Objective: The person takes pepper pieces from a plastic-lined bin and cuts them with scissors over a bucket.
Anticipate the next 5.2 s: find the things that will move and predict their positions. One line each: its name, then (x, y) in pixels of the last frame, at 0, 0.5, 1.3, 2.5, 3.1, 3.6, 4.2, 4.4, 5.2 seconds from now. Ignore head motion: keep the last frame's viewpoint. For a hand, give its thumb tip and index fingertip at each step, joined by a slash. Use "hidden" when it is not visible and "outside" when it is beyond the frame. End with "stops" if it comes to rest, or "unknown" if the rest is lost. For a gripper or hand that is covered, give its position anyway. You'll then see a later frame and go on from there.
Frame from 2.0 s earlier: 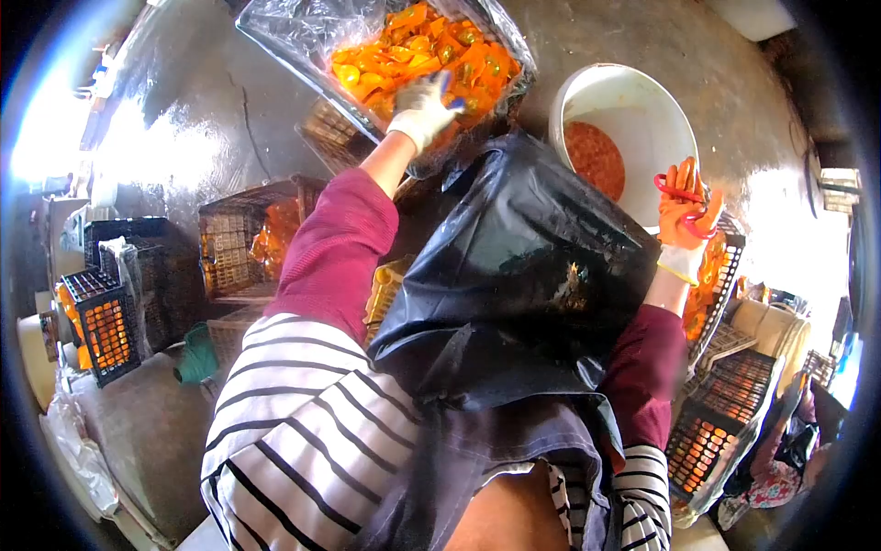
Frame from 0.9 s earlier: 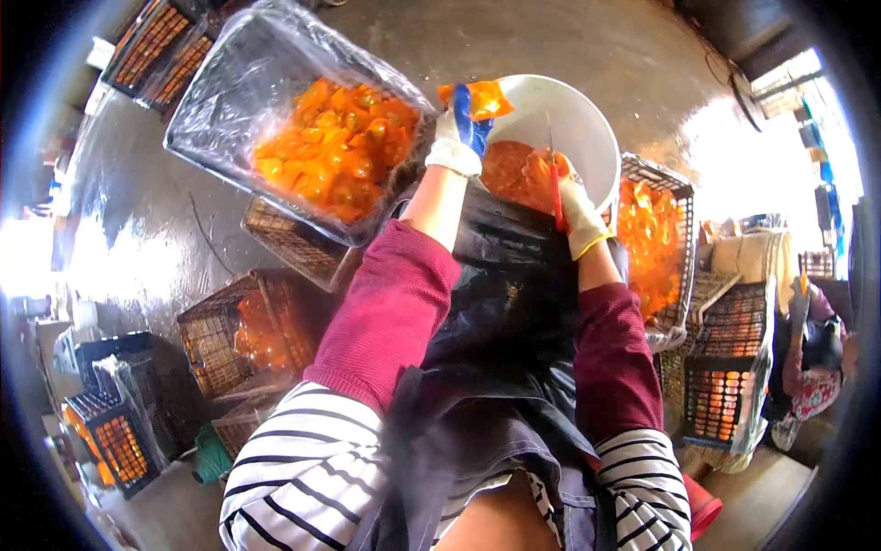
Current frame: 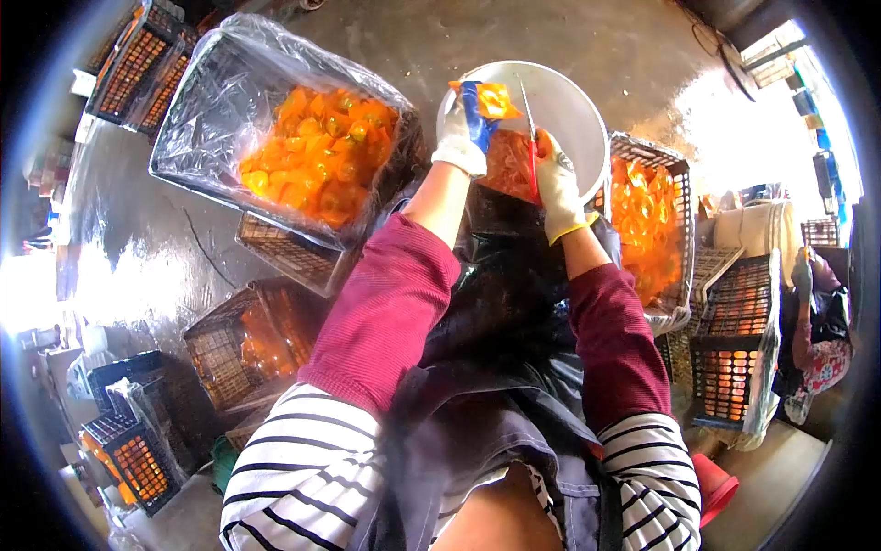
red-handled scissors: (531, 138) (520, 151) (524, 148) (527, 151) (576, 166) (579, 158) (571, 155) (549, 167) (527, 155)
orange pepper piece: (493, 101) (501, 95) (505, 103) (517, 114) (599, 93) hidden hidden hidden hidden
orange pepper piece: hidden hidden hidden hidden hidden hidden (357, 121) (433, 82) (497, 100)
left hand: (467, 85)/(482, 88) (484, 81)/(491, 80) (481, 107)/(480, 101) (489, 106)/(487, 89) (423, 113)/(404, 101) (358, 168)/(358, 162) (347, 116)/(357, 115) (430, 79)/(434, 77) (481, 101)/(488, 103)
right hand: (520, 142)/(524, 136) (499, 151)/(496, 148) (515, 153)/(517, 143) (517, 152)/(519, 147) (573, 135)/(568, 124) (604, 134)/(572, 123) (577, 136)/(554, 130) (539, 147)/(525, 144) (510, 152)/(510, 145)

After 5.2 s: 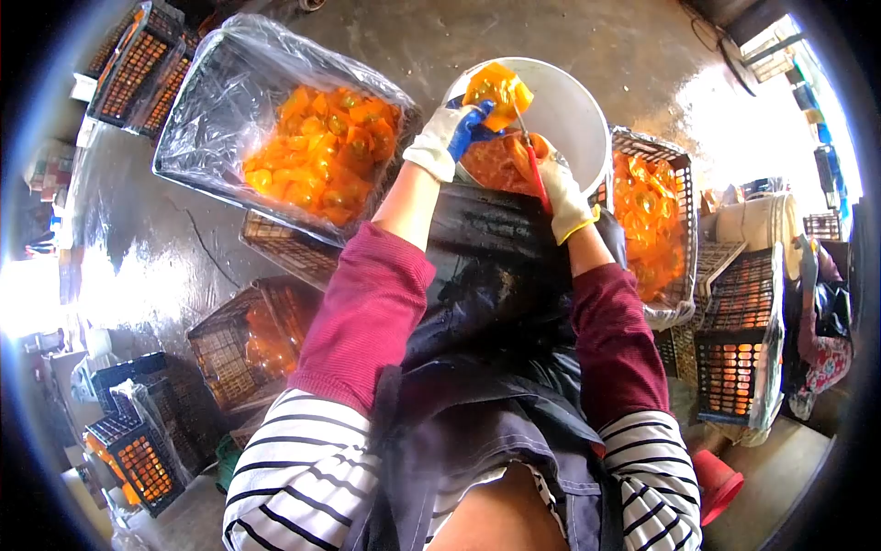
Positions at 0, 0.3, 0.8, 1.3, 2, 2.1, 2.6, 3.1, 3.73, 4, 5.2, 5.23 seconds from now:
red-handled scissors: (529, 149) (525, 151) (523, 154) (526, 153) (523, 155) (522, 156) (566, 160) (583, 159) (560, 149) (563, 154) (539, 151) (539, 154)
orange pepper piece: (498, 95) (492, 96) (509, 114) (508, 110) (504, 104) (504, 105) (577, 83) hidden hidden hidden hidden hidden
orange pepper piece: hidden hidden hidden hidden hidden hidden hidden hidden (360, 162) (324, 141) (463, 85) (467, 91)
left hand: (482, 96)/(489, 98) (476, 106)/(472, 109) (481, 109)/(473, 103) (485, 115)/(478, 111) (483, 96)/(479, 104) (485, 96)/(481, 101) (431, 91)/(434, 83) (362, 186)/(355, 174) (370, 168)/(359, 169) (296, 145)/(320, 133) (435, 66)/(461, 63) (442, 68)/(466, 66)
right hand: (512, 146)/(511, 140) (513, 153)/(516, 147) (506, 155)/(512, 146) (510, 156)/(516, 142) (505, 160)/(506, 156) (506, 158)/(507, 154) (565, 139)/(558, 125) (602, 131)/(570, 120) (564, 126)/(542, 128) (564, 129)/(543, 130) (523, 156)/(523, 150) (522, 158)/(523, 151)

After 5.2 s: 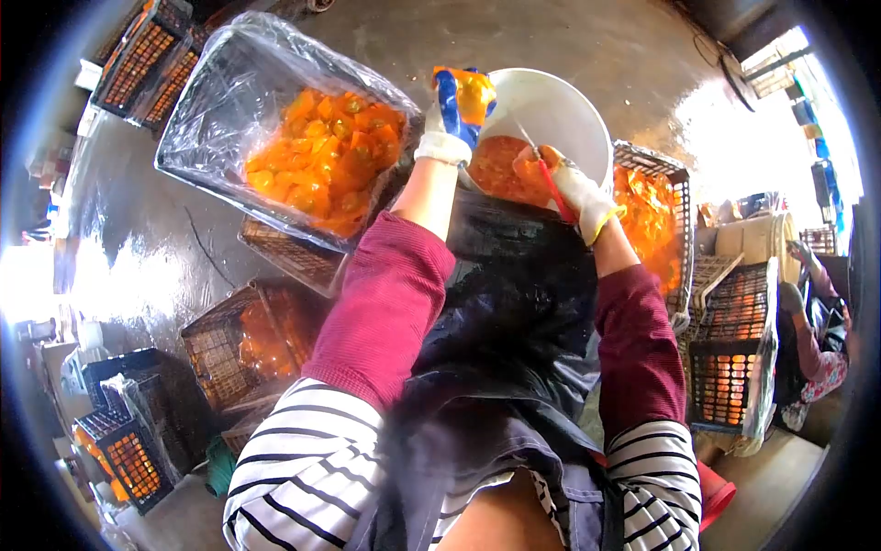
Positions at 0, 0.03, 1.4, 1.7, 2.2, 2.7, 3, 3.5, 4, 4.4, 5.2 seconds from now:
red-handled scissors: (542, 163) (543, 166) (545, 154) (553, 155) (550, 156) (613, 171) (602, 167) (594, 164) (570, 150) (539, 160) (544, 154)
orange pepper piece: (471, 95) (475, 101) (519, 106) (523, 105) (521, 100) hidden hidden hidden hidden hidden hidden
orange pepper piece: hidden hidden hidden hidden hidden hidden (322, 153) (348, 157) (459, 96) (488, 114) (512, 101)
left hand: (444, 75)/(469, 73) (451, 77)/(475, 76) (518, 112)/(510, 113) (525, 111)/(520, 112) (526, 113)/(512, 89) (334, 166)/(312, 156) (350, 171)/(325, 157) (328, 145)/(341, 134) (446, 71)/(458, 69) (481, 85)/(486, 89) (505, 106)/(507, 99)
right hand: (527, 168)/(527, 162) (526, 169)/(526, 163) (535, 154)/(528, 149) (538, 148)/(526, 148) (557, 149)/(556, 137) (646, 154)/(606, 134) (626, 141)/(595, 129) (613, 140)/(585, 130) (572, 145)/(557, 138) (531, 157)/(529, 146) (527, 154)/(533, 155)

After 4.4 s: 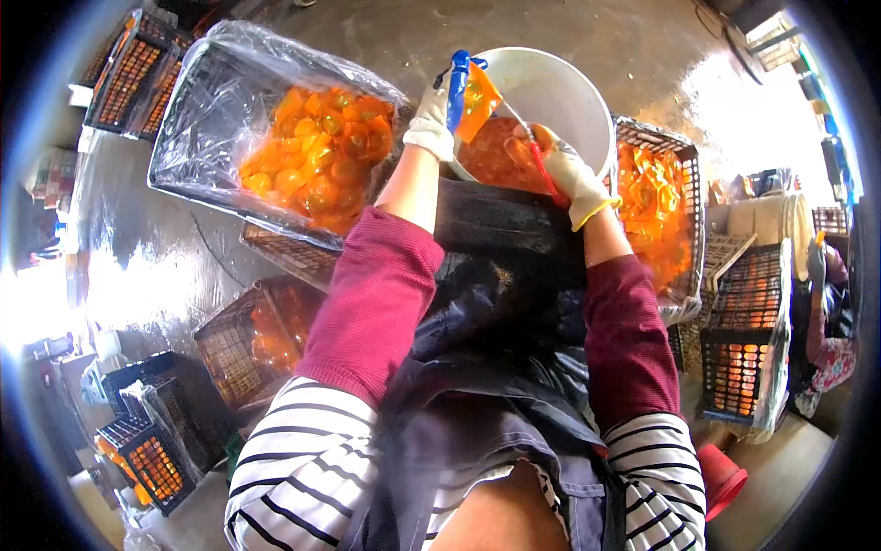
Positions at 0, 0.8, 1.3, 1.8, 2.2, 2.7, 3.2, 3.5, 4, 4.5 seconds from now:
red-handled scissors: (533, 145) (537, 138) (529, 142) (531, 142) (554, 148) (603, 147) (591, 139) (586, 143) (556, 158) (524, 147)
orange pepper piece: (476, 99) (500, 84) (503, 106) (504, 91) (517, 76) hidden hidden hidden hidden hidden
orange pepper piece: hidden hidden hidden hidden hidden hidden (347, 223) (349, 223) (402, 82) (486, 94)
left hand: (464, 70)/(472, 73) (491, 90)/(495, 81) (481, 101)/(466, 97) (494, 87)/(494, 88) (474, 82)/(475, 71) (350, 232)/(341, 220) (352, 206)/(362, 204) (350, 242)/(349, 230) (386, 69)/(402, 60) (466, 63)/(487, 69)
right hand: (524, 142)/(522, 129) (518, 139)/(526, 139) (520, 140)/(524, 132) (520, 144)/(511, 140) (549, 133)/(545, 124) (628, 122)/(590, 108) (599, 112)/(569, 107) (590, 114)/(567, 116) (546, 132)/(536, 124) (511, 148)/(506, 143)

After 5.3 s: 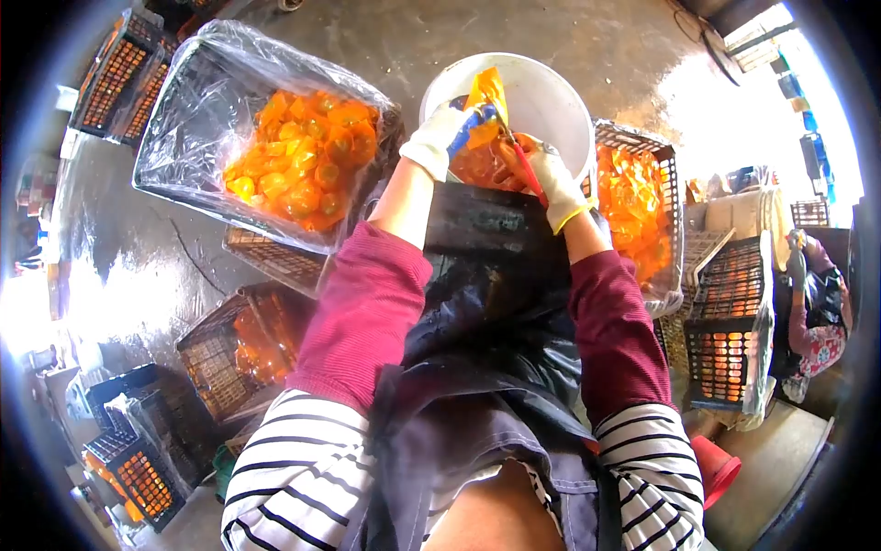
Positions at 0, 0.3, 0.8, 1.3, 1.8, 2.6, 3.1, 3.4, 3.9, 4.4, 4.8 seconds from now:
red-handled scissors: (515, 145) (515, 140) (521, 147) (550, 143) (613, 159) (523, 156) (512, 149) stops
orange pepper piece: (486, 101) (485, 90) (499, 90) (528, 88) hidden hidden hidden hidden hidden hidden hidden
orange pepper piece: hidden hidden hidden hidden hidden (373, 99) (465, 107) (487, 96) (485, 108) (482, 101) (480, 100)
left hand: (491, 110)/(479, 101) (483, 94)/(480, 94) (516, 115)/(496, 90) (292, 129)/(304, 125) (345, 168)/(319, 152) (362, 87)/(371, 87) (450, 81)/(467, 71) (481, 109)/(471, 100) (465, 112)/(456, 112) (471, 92)/(465, 83) (483, 97)/(476, 98)
right hand: (503, 146)/(500, 143) (508, 141)/(498, 142) (506, 140)/(493, 146) (539, 125)/(519, 125) (639, 152)/(611, 124) (510, 143)/(502, 133) (500, 153)/(495, 146) (505, 142)/(509, 133) (500, 148)/(503, 143) (501, 149)/(498, 144) (509, 150)/(499, 142)

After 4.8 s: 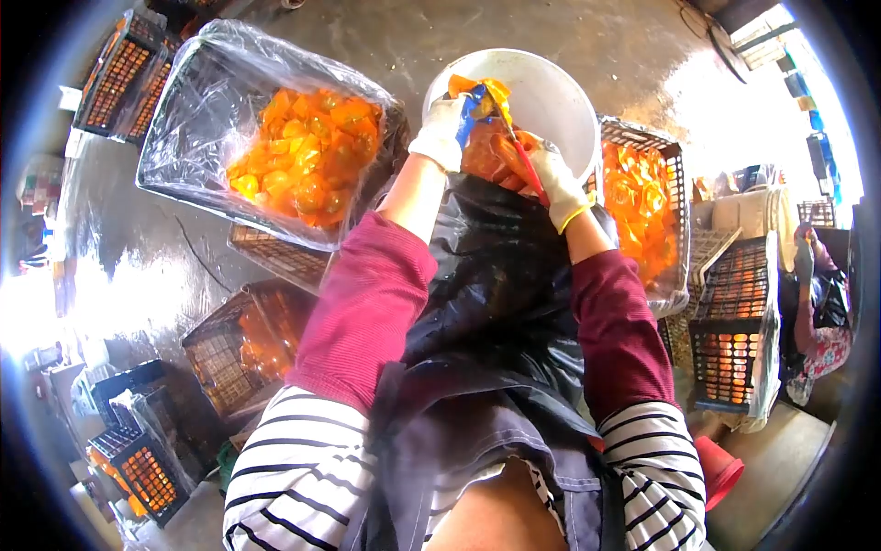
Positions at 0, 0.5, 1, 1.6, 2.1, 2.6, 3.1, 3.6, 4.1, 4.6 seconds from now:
red-handled scissors: (515, 141) (529, 144) (606, 150) (595, 148) (540, 151) (508, 143) (514, 141) (516, 139) (520, 141) (551, 149)
orange pepper piece: hidden hidden hidden (310, 159) (398, 76) (482, 84) (490, 80) (504, 93) (498, 93) (547, 83)
left hand: (485, 93)/(478, 94) (497, 106)/(478, 85) (293, 168)/(269, 155) (309, 155)/(311, 152) (382, 66)/(389, 60) (461, 70)/(469, 70) (480, 89)/(473, 88) (486, 97)/(481, 98) (490, 104)/(486, 96) (397, 103)/(387, 94)
right hand: (512, 147)/(502, 139) (528, 141)/(527, 133) (646, 134)/(608, 113) (619, 125)/(588, 114) (528, 133)/(519, 128) (495, 151)/(493, 142) (501, 145)/(499, 140) (508, 140)/(506, 138) (507, 134)/(498, 136) (547, 118)/(526, 121)

